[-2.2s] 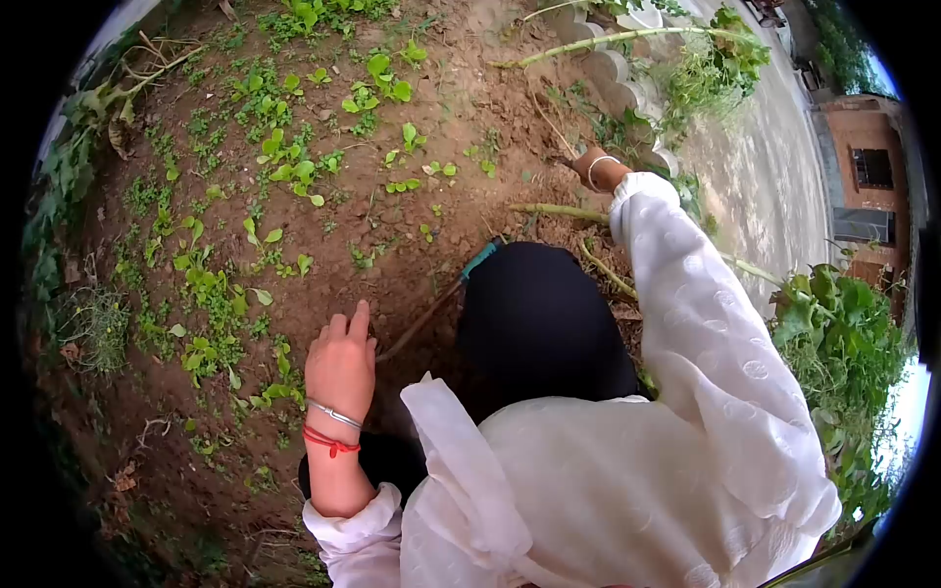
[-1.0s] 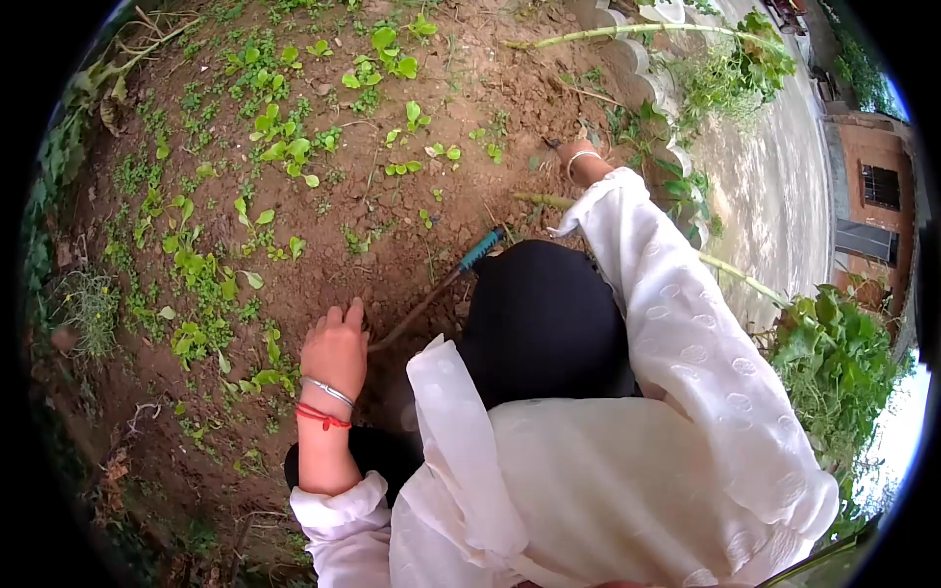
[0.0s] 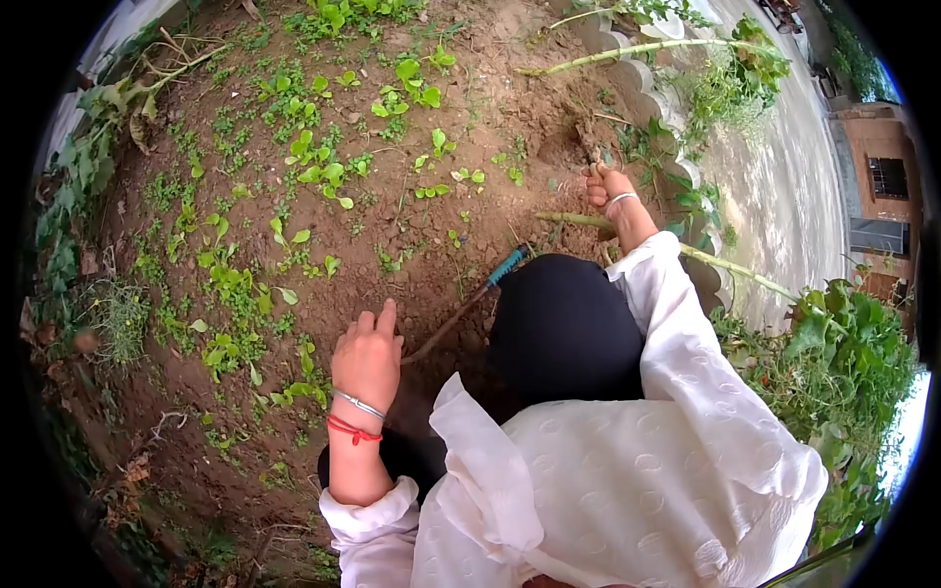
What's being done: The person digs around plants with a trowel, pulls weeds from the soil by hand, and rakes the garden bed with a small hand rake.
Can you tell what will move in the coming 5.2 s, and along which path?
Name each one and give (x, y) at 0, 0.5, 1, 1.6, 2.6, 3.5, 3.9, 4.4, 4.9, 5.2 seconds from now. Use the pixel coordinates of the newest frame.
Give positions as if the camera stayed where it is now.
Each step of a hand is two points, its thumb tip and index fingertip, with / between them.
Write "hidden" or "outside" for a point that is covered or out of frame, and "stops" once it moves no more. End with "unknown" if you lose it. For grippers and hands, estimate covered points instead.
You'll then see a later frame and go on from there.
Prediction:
dark-bladed trowel with wooden handle: (593, 150) (559, 172) (559, 157) (554, 179) (545, 146) (538, 129) stops
right hand: (592, 167)/(581, 174) (557, 186)/(561, 199) (559, 173)/(545, 181) (574, 196)/(580, 199) (563, 180)/(575, 173) (535, 138)/(539, 136) (503, 172)/(509, 165) (512, 139)/(508, 137) (502, 158)/(493, 157) (501, 155)/(496, 152)

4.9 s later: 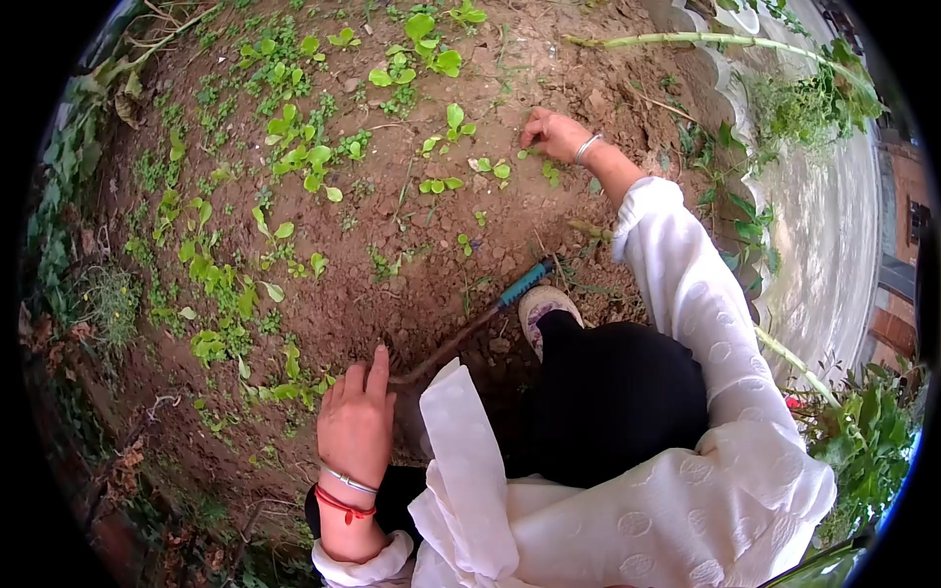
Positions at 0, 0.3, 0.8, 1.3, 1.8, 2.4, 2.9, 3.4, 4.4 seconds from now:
dark-bladed trowel with wooden handle: (594, 163) (594, 163) (594, 163) (594, 163) (594, 163) (595, 173) (600, 162) (602, 212) (652, 213)
right hand: (536, 147)/(524, 145) (535, 143)/(529, 139) (533, 151)/(528, 144) (535, 151)/(530, 146) (541, 121)/(540, 126) (615, 216)/(629, 207) (650, 183)/(650, 157) (642, 207)/(642, 223) (641, 193)/(638, 217)

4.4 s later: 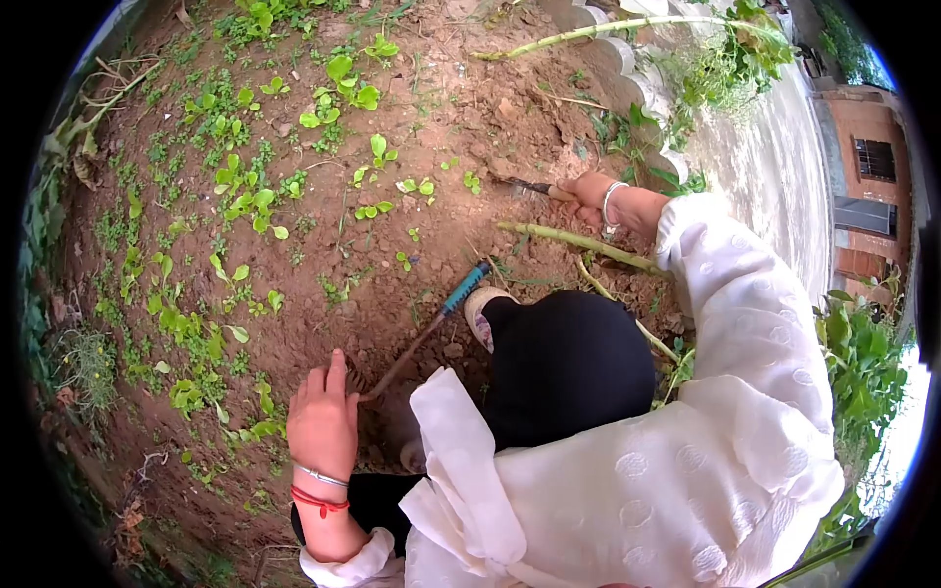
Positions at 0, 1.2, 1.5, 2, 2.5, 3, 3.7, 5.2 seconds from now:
dark-bladed trowel with wooden handle: (535, 187) (591, 157) (587, 180) (586, 135) (551, 176) (519, 144) (483, 134) (446, 159)
right hand: (557, 183)/(558, 205) (611, 166)/(626, 162) (598, 182)/(608, 195) (611, 142)/(622, 137) (586, 194)/(581, 177) (557, 151)/(563, 158) (520, 142)/(523, 140) (469, 150)/(490, 154)

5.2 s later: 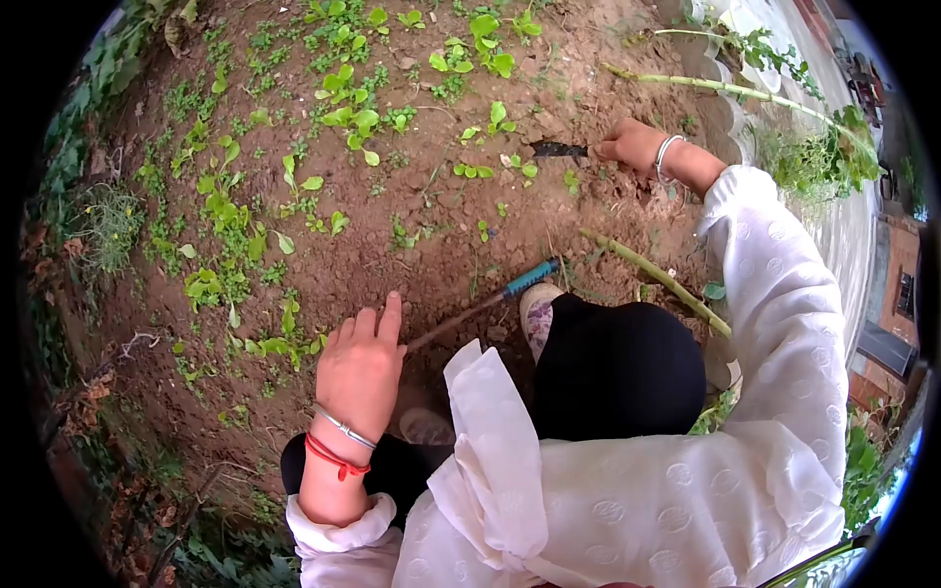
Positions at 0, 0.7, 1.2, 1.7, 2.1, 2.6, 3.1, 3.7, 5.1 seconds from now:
dark-bladed trowel with wooden handle: (569, 150) (553, 156) (574, 166) (583, 133) (623, 146) (605, 170) (625, 135) (632, 139) (644, 109)
right hand: (592, 150)/(607, 162) (582, 167)/(586, 167) (601, 178)/(589, 199) (602, 141)/(613, 143) (648, 156)/(655, 165) (631, 176)/(621, 195) (650, 159)/(653, 167) (656, 153)/(666, 161) (671, 144)/(673, 152)

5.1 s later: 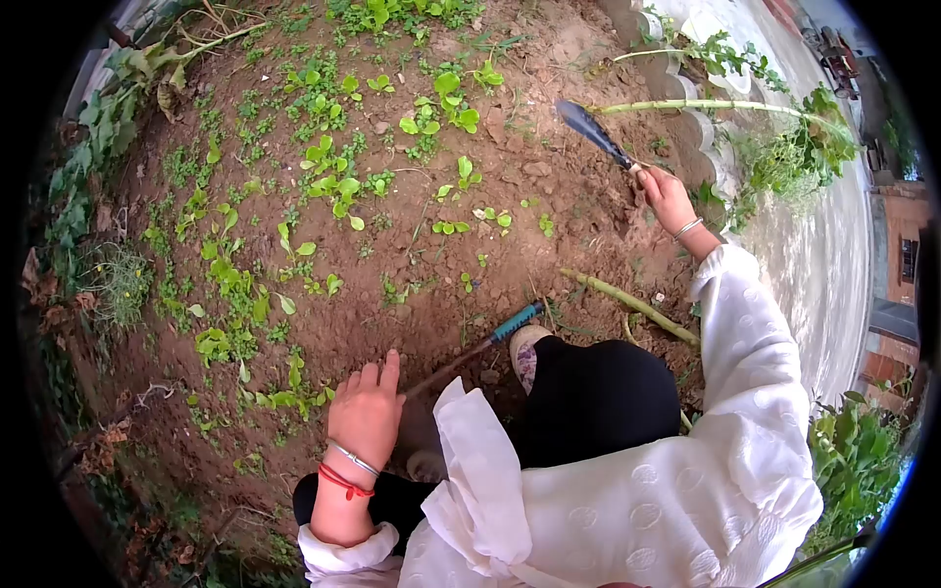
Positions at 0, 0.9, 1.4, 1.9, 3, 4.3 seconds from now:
dark-bladed trowel with wooden handle: (606, 144) (583, 149) (585, 171) (595, 140) (605, 158) (517, 194)
right hand: (635, 174)/(640, 181) (601, 148)/(617, 150) (602, 176)/(611, 194) (617, 146)/(636, 148) (624, 164)/(629, 185) (539, 202)/(535, 221)

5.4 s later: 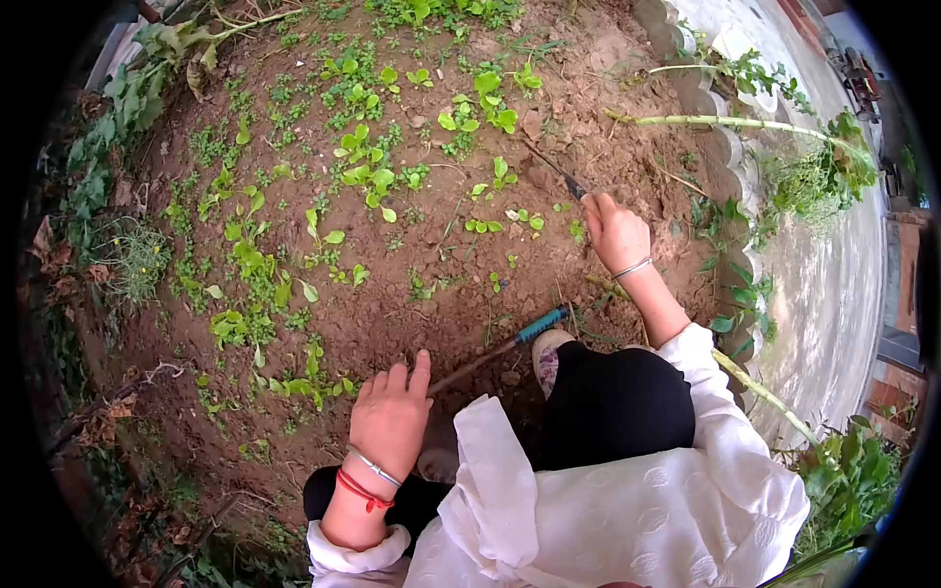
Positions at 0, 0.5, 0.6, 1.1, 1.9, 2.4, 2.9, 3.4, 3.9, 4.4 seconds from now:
dark-bladed trowel with wooden handle: (566, 178) (582, 183) (578, 182) (530, 146) (599, 113) (573, 165) (593, 157) (582, 171) (550, 173) (576, 137)
right hand: (589, 210)/(599, 209) (603, 209)/(609, 201) (603, 209)/(608, 201) (566, 154)/(566, 153) (602, 169)/(598, 183) (593, 187)/(600, 200) (610, 167)/(615, 182) (590, 178)/(605, 189) (567, 187)/(553, 209) (587, 182)/(601, 187)

